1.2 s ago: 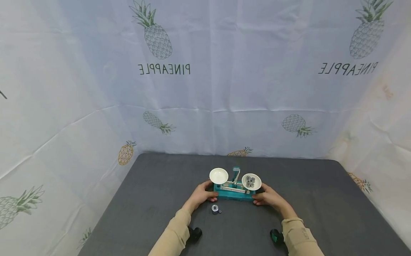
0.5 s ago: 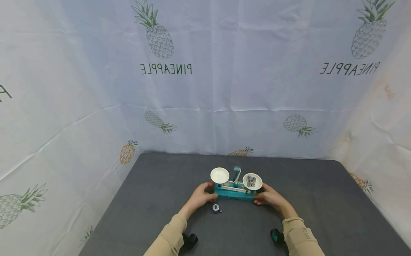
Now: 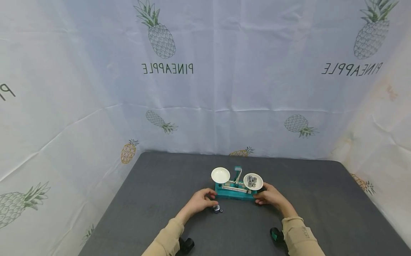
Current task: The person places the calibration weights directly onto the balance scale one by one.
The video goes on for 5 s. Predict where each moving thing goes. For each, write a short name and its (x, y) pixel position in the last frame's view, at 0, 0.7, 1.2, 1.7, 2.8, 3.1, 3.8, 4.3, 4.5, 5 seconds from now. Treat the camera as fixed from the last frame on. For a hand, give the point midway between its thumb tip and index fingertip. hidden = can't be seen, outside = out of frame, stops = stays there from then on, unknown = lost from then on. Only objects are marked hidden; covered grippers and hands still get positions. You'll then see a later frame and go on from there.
large silver calibration weight: (217, 208) (216, 208) (217, 207) (215, 206) (214, 178) (216, 172) (220, 171) stops
left hand: (218, 202) (217, 213) (217, 211) (216, 210) (215, 181) (217, 175) (221, 174) (221, 175) (220, 175) (218, 178)

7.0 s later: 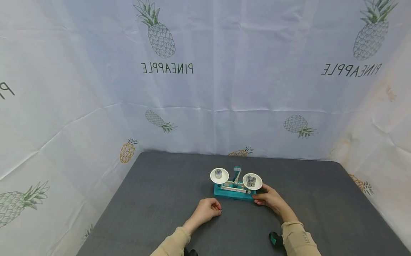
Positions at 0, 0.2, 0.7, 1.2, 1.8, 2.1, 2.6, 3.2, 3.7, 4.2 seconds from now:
small silver calibration weight: (220, 211) (220, 211) (214, 195) (215, 179) (218, 176) (218, 176) (219, 178) stops
left hand: (221, 215) (220, 214) (214, 198) (215, 183) (218, 179) (219, 179) (219, 181) (221, 183) stops

